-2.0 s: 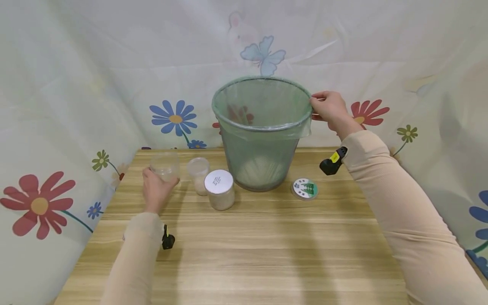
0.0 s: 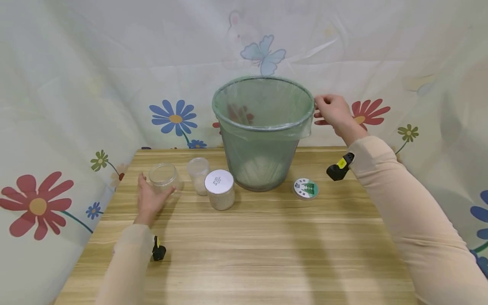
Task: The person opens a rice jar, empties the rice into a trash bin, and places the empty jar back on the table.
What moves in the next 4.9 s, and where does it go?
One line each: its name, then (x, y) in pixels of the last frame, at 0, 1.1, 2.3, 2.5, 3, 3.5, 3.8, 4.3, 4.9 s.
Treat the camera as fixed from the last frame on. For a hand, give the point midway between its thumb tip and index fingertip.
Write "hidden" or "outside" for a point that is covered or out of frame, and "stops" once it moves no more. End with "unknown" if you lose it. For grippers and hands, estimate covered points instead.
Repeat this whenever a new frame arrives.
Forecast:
left hand: (164, 178) (165, 168) (194, 171) (197, 175) (203, 180) (205, 181) (208, 183) (206, 184) (199, 188)
right hand: (316, 101) (318, 124) (312, 144) (310, 147) (303, 157) (299, 162) (297, 163) (296, 166) (292, 168)

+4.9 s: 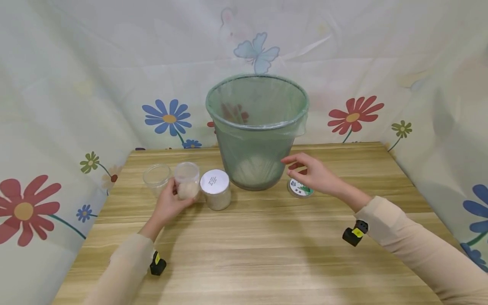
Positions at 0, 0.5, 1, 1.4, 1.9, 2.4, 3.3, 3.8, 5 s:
tall clear rice jar: (188, 182) (186, 183) (195, 180) (208, 176) (225, 176) (240, 177) (247, 178) stops
translucent plastic jar lid: (187, 172) (187, 173) (199, 167) (214, 164) (235, 166) (253, 170) (263, 170) (266, 171) (270, 173)
left hand: (194, 188) (191, 191) (199, 186) (210, 183) (225, 182) (237, 184) (245, 183) (247, 182) (249, 182)
right hand: (287, 168) (287, 168) (285, 165) (281, 164) (273, 162) (264, 162) (262, 166) (266, 168) (268, 171)

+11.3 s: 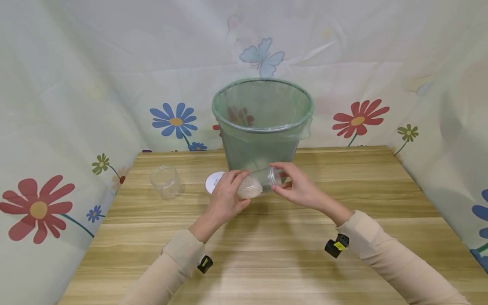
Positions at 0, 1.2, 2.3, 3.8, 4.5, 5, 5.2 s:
tall clear rice jar: (257, 182) (258, 183) (257, 186) (246, 182) (237, 183) (228, 182) (226, 182)
translucent plastic jar lid: (276, 177) (277, 177) (280, 180) (302, 180) (318, 183) (326, 185) (328, 186)
left hand: (254, 185) (256, 186) (253, 189) (242, 188) (234, 187) (227, 187) (225, 186)
right hand: (274, 176) (278, 172) (277, 180) (298, 177) (311, 178) (320, 181) (324, 182)

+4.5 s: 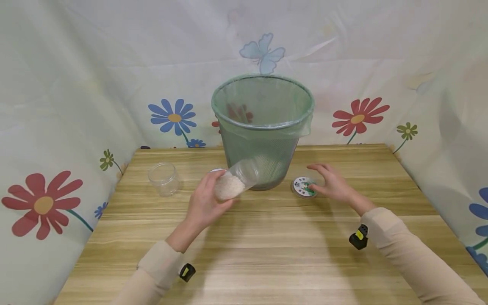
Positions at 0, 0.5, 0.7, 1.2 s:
tall clear rice jar: (236, 180) (227, 180) (225, 179) (224, 174)
translucent plastic jar lid: (317, 180) (325, 183) stops
left hand: (233, 185) (226, 184) (224, 184) (221, 179)
right hand: (310, 176) (320, 179) (323, 180) (325, 183)

